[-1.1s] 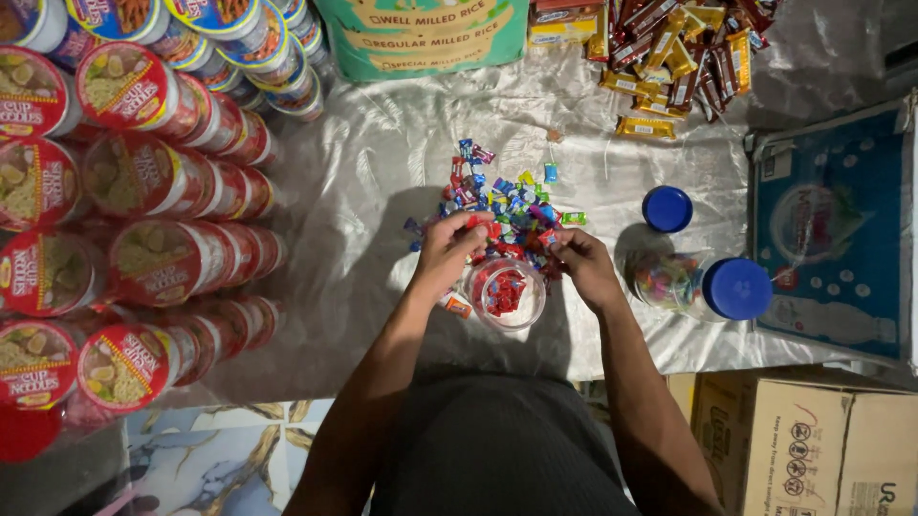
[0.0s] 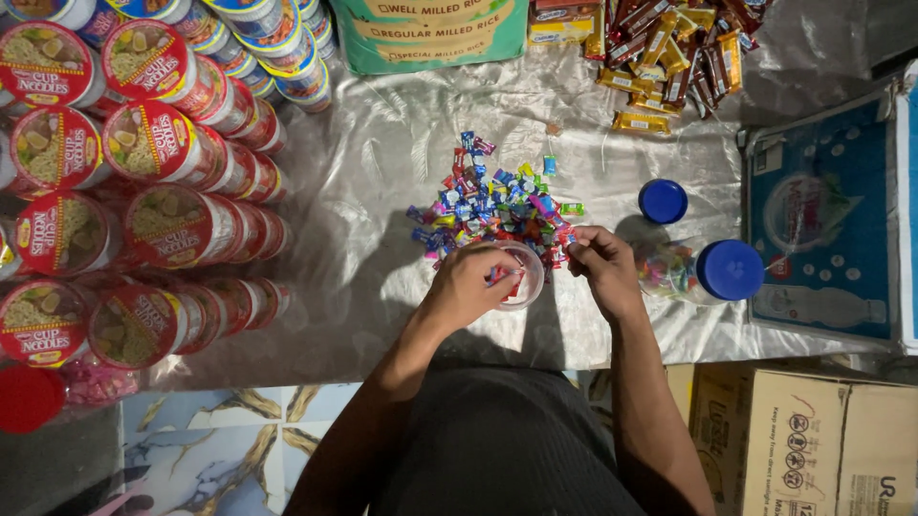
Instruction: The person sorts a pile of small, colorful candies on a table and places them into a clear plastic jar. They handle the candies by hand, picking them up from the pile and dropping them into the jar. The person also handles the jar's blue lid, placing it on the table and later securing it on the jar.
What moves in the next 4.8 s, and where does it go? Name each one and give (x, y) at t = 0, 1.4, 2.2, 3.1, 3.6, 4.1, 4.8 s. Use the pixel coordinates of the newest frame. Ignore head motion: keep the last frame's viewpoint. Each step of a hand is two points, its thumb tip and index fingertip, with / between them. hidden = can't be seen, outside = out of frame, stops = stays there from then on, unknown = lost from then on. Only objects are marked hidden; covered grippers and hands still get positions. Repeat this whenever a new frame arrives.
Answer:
pile of colorful wrapped candies: (495, 209) (495, 209) (514, 224) (517, 225) (510, 216) (494, 215) (509, 201)
red and white wrapped candy: hidden hidden hidden (587, 225) (569, 218) hidden hidden
left hand: (516, 276)/(514, 265) (494, 245)/(489, 239) (539, 215)/(551, 209) (532, 200)/(543, 192) (484, 204)/(488, 195) (451, 234)/(418, 201) (488, 213)/(484, 187)
right hand: (574, 247)/(570, 238) (595, 247)/(589, 233) (585, 238)/(588, 226) (578, 228)/(584, 226) (563, 223)/(565, 224) (535, 213)/(539, 210) (544, 190)/(535, 188)

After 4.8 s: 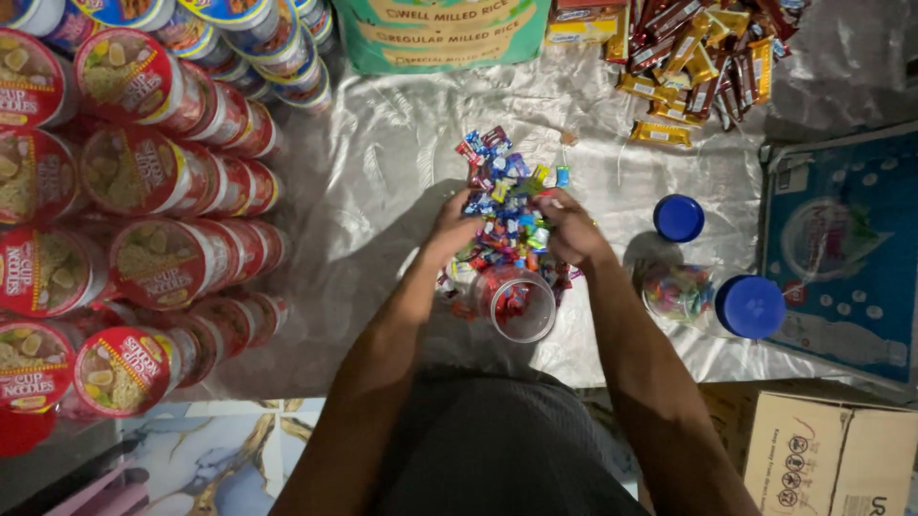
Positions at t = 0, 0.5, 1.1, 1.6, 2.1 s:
red and white wrapped candy: hidden (576, 205) (524, 217) (527, 230) (542, 201)
left hand: (485, 220)/(482, 191) (459, 213)/(463, 199) (478, 236)/(477, 207) (487, 230)/(490, 213) (462, 196)/(462, 191)
right hand: (544, 200)/(534, 198) (574, 212)/(570, 211) (522, 223)/(513, 222) (536, 237)/(525, 229) (540, 209)/(540, 220)

